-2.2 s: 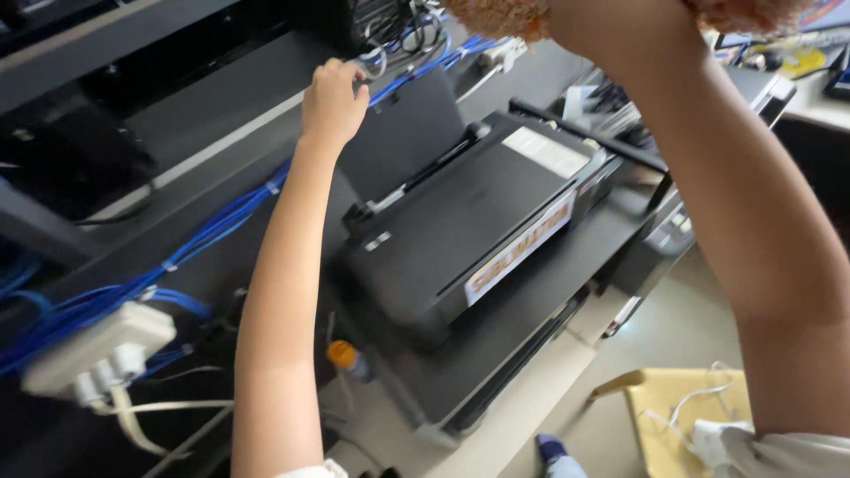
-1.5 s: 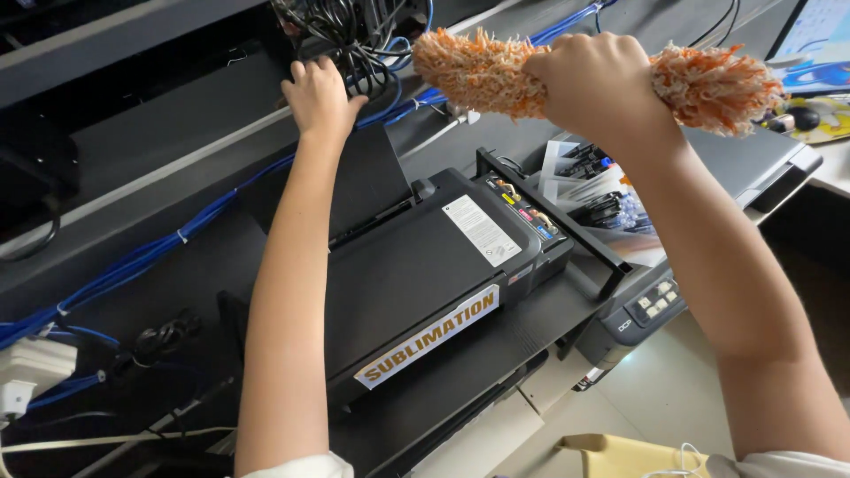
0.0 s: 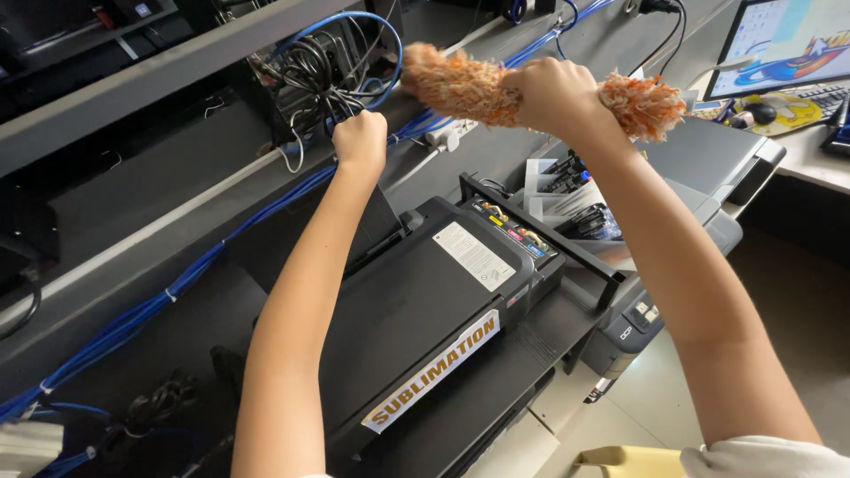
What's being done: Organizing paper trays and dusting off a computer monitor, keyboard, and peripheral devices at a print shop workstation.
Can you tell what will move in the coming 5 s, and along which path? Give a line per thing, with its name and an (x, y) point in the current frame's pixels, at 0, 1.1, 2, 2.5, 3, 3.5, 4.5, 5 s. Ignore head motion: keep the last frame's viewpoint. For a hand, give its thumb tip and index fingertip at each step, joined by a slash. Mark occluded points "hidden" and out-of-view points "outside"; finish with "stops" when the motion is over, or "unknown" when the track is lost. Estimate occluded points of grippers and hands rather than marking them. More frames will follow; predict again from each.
orange and white fluffy duster: (542, 93) (569, 101) (394, 272) outside outside outside outside outside
left hand: (367, 132)/(370, 134) (395, 144)/(385, 149) (261, 294)/(246, 292) outside outside outside outside outside
right hand: (521, 110)/(497, 89) (536, 127)/(533, 113) (422, 283)/(380, 251) outside outside outside outside outside

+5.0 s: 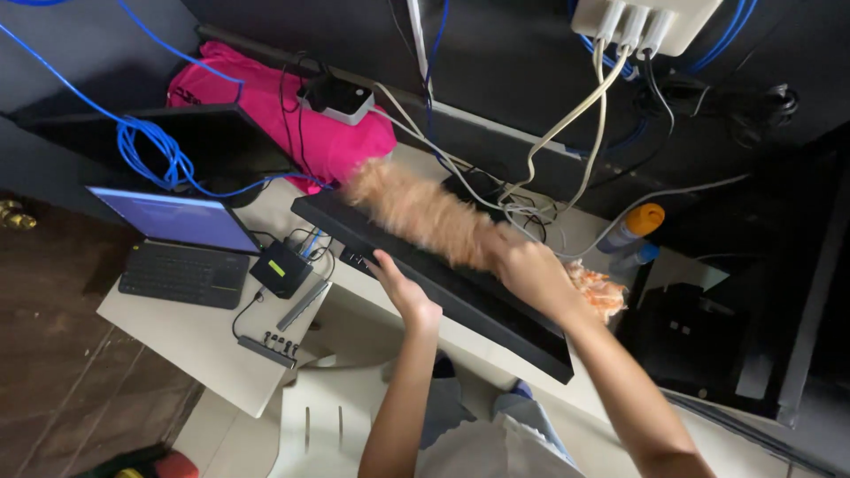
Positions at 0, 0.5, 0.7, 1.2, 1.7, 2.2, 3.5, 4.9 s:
orange and white fluffy duster: (481, 242) (398, 234) (436, 256) (486, 240) (523, 281) (467, 269) (430, 183) (439, 211)
black computer monitor: (436, 279) (429, 287) (421, 289) (413, 273) (391, 261) (390, 269) (404, 279) (400, 287)
left hand: (383, 257)/(375, 248) (361, 256)/(356, 242) (354, 255)/(349, 241) (341, 242)/(340, 232) (345, 227)/(326, 226) (332, 218)/(305, 219) (333, 251)/(306, 254) (336, 251)/(300, 247)
right hand: (495, 271)/(471, 249) (437, 258)/(414, 235) (463, 263)/(436, 243) (500, 258)/(474, 243) (547, 308)/(518, 284) (495, 297)/(471, 277) (419, 192)/(406, 184) (434, 221)/(422, 204)

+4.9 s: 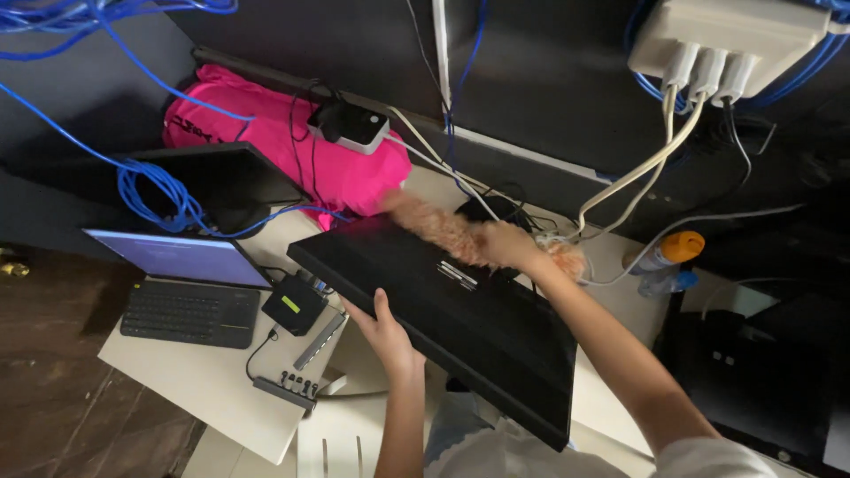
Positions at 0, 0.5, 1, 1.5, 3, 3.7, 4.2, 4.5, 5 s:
orange and white fluffy duster: (481, 239) (515, 255) (496, 258) (567, 281) (532, 277) (513, 265) (574, 316) (579, 320) (598, 271)
black computer monitor: (441, 319) (458, 324) (457, 332) (462, 333) (468, 335) (459, 322) (442, 315) stops
left hand: (380, 293)/(342, 288) (388, 297)/(351, 290) (393, 301)/(356, 290) (390, 306)/(356, 301) (419, 305)/(369, 295) (410, 294)/(357, 285) (391, 289)/(346, 273) (384, 290)/(344, 272) (385, 293)/(344, 275)
right hand: (477, 251)/(461, 232) (538, 269)/(508, 250) (518, 272)/(492, 259) (573, 287)/(543, 270) (539, 291)/(523, 268) (515, 280)/(510, 275) (593, 335)/(570, 309) (594, 337)/(576, 312) (602, 292)/(595, 268)

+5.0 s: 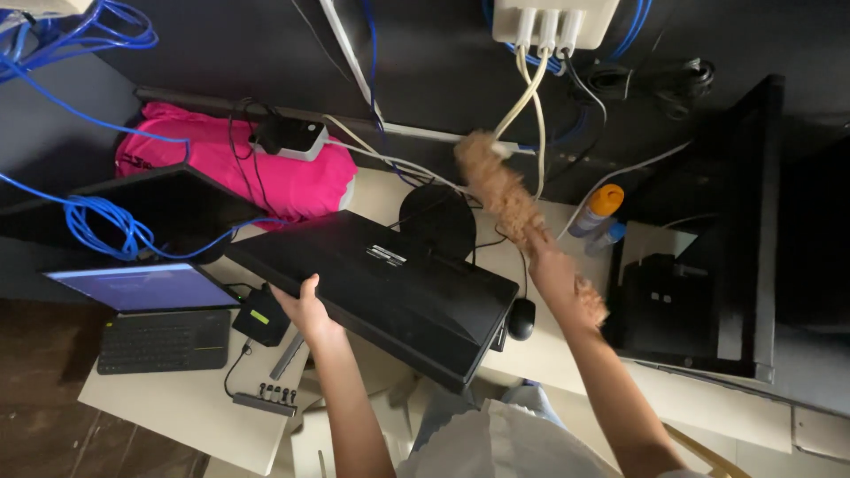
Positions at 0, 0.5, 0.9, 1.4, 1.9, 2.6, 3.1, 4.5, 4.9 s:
orange and white fluffy duster: (529, 232) (527, 240) (566, 280) (543, 270) (481, 222) (509, 234) (526, 210) (466, 259) (530, 319)
black computer monitor: (379, 292) (389, 293) (386, 291) (384, 293) (384, 279) (390, 237) (405, 182) (483, 187) (483, 187)
left hand: (315, 277)/(275, 267) (325, 279)/(282, 272) (324, 275)/(284, 266) (324, 276)/(279, 267) (341, 264)/(286, 256) (345, 219)/(288, 225) (389, 144)/(331, 148) (388, 227)/(374, 210) (451, 277)/(450, 267)
right hand: (535, 252)/(525, 230) (542, 263)/(533, 242) (570, 291)/(552, 278) (548, 275)/(536, 259) (492, 237)/(480, 223) (540, 257)/(528, 229) (539, 241)/(524, 210) (486, 273)/(475, 264) (551, 344)/(547, 330)

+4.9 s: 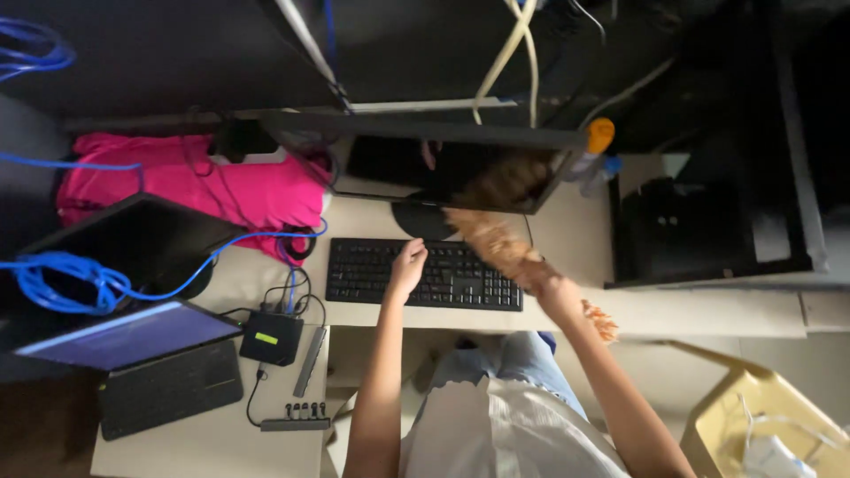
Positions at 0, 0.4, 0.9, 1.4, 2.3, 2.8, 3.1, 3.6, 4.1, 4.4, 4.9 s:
orange and white fluffy duster: (527, 270) (542, 296) (617, 313) (639, 316) (613, 225) (613, 225) (613, 225) (613, 225) (613, 225) hidden hidden
spray can with orange cap: (592, 143) (592, 143) (592, 143) (592, 143) (632, 99) (640, 132) (661, 194) (820, 359) outside outside outside
small clear bottle with blue cap: (602, 173) (602, 173) (602, 173) (602, 173) (642, 130) (646, 181) (649, 222) (817, 374) outside outside outside
black wired mouse: (484, 269) (484, 269) (625, 261) (635, 250) (604, 244) (604, 244) (604, 244) (604, 244) (604, 244) hidden hidden
left hand: (425, 250)/(421, 240) (447, 278)/(444, 268) (572, 281)/(559, 247) (589, 253)/(576, 232) (634, 124)/(651, 92) (645, 141)/(652, 117) (666, 204)/(677, 172) (820, 375)/(843, 340) outside outside outside
right hand: (540, 285)/(533, 274) (544, 322)/(539, 300) (626, 342)/(630, 317) (656, 345)/(657, 320) (627, 162)/(649, 131) (634, 168)/(649, 147) (649, 232)/(669, 208) (801, 386)/(830, 364) outside outside outside

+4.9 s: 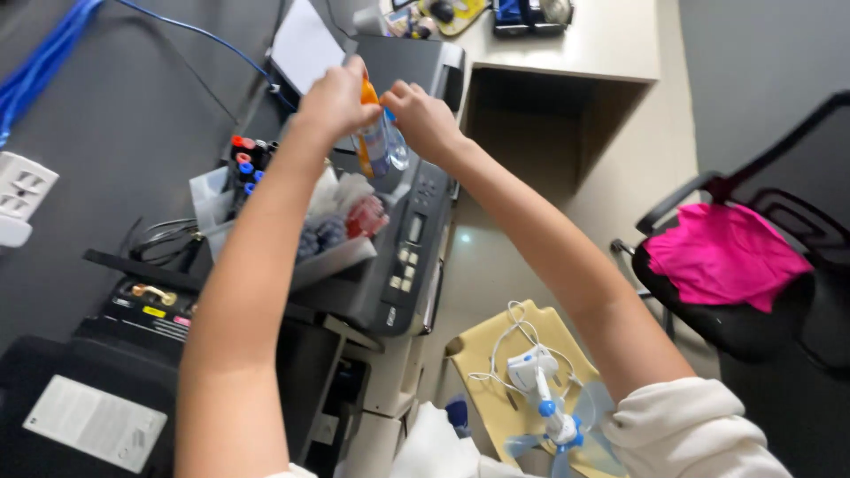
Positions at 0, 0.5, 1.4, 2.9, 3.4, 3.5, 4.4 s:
spray can with orange cap: (371, 122) (374, 159) (318, 145) hidden hidden hidden hidden
small clear bottle with blue cap: (394, 139) (396, 158) (347, 146) hidden hidden hidden hidden
left hand: (379, 109)/(359, 77) (384, 151)/(361, 123) (307, 195)/(276, 180) outside outside outside outside
right hand: (394, 121)/(387, 103) (394, 145)/(380, 124) (313, 214)/(295, 186) outside outside outside outside

